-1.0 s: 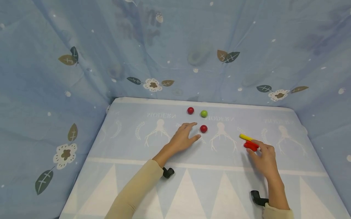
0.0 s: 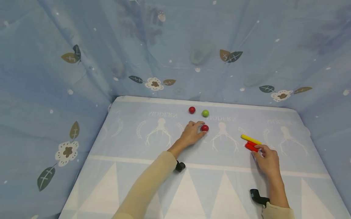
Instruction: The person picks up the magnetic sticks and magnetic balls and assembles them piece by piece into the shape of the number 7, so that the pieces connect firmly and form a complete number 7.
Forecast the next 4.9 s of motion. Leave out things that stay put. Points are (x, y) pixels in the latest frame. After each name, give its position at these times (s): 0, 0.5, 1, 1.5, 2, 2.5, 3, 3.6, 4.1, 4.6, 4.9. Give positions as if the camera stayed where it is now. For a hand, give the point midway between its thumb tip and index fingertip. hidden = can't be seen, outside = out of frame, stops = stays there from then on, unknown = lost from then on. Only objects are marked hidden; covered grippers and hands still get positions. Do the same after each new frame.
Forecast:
red magnetic ball: (205, 128) (205, 129) (204, 129) (190, 130) (176, 131) stops
short red magnetic stick: (251, 148) (251, 149) (250, 148) (235, 141) (216, 136) (203, 133) (194, 132) (188, 132) (184, 132) stops
right hand: (254, 150) (254, 152) (253, 151) (237, 144) (217, 137) (204, 135) (194, 133) (188, 133) (185, 134) stops

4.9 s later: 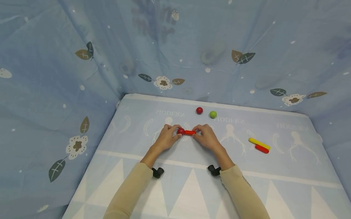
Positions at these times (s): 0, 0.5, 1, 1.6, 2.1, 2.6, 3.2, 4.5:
green magnetic ball: (213, 114) (213, 114) (213, 114) (213, 114) (214, 112) (214, 114) (207, 127) (200, 134)
right hand: (192, 134) (204, 124) (214, 114) (213, 113) (213, 112) (213, 114) (205, 127) (198, 134)

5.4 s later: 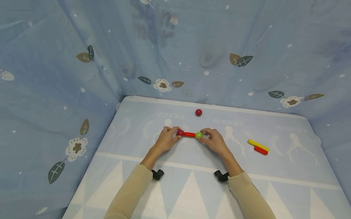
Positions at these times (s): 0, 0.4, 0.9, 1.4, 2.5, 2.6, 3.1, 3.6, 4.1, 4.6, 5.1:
short red magnetic stick: (261, 150) (261, 150) (261, 150) (261, 150) (260, 151) (260, 151) (251, 149) (232, 146) (211, 145) (188, 150) (177, 159)
right hand: (198, 136) (210, 137) (236, 143) (258, 149) (262, 153) (261, 153) (252, 151) (232, 147) (210, 147) (187, 152) (177, 161)

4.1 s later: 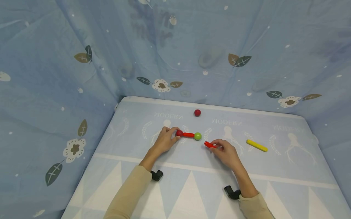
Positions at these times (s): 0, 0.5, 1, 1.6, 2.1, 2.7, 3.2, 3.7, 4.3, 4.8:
short red magnetic stick: (210, 145) (187, 151) (176, 160) stops
right hand: (209, 147) (186, 153) (176, 162) (174, 164) (176, 163) (196, 156) (218, 150) (234, 147) (254, 138) (251, 142)

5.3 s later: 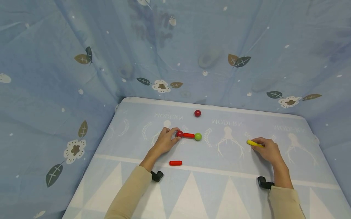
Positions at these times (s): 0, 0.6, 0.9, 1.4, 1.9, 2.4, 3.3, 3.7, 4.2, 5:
long yellow magnetic stick: (256, 144) (252, 143) (244, 142) (230, 146) (214, 147) (203, 149) (194, 150) stops
left hand: (178, 134) (178, 134) (178, 134) (178, 134) (178, 134) (179, 135) (179, 135) (179, 134) (179, 134) (175, 142)
right hand: (251, 144) (248, 142) (241, 142) (227, 141) (212, 143) (202, 145) (193, 149) stops

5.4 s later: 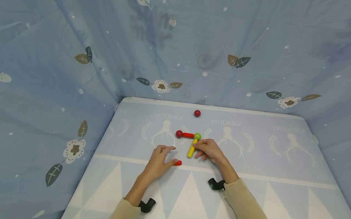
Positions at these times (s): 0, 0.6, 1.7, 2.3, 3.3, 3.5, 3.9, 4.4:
short red magnetic stick: (177, 163) (175, 163) (182, 162) (186, 162) (182, 164) stops
left hand: (175, 155) (176, 163) (183, 164) (186, 165) (182, 167) (180, 167) (178, 165) (178, 159)

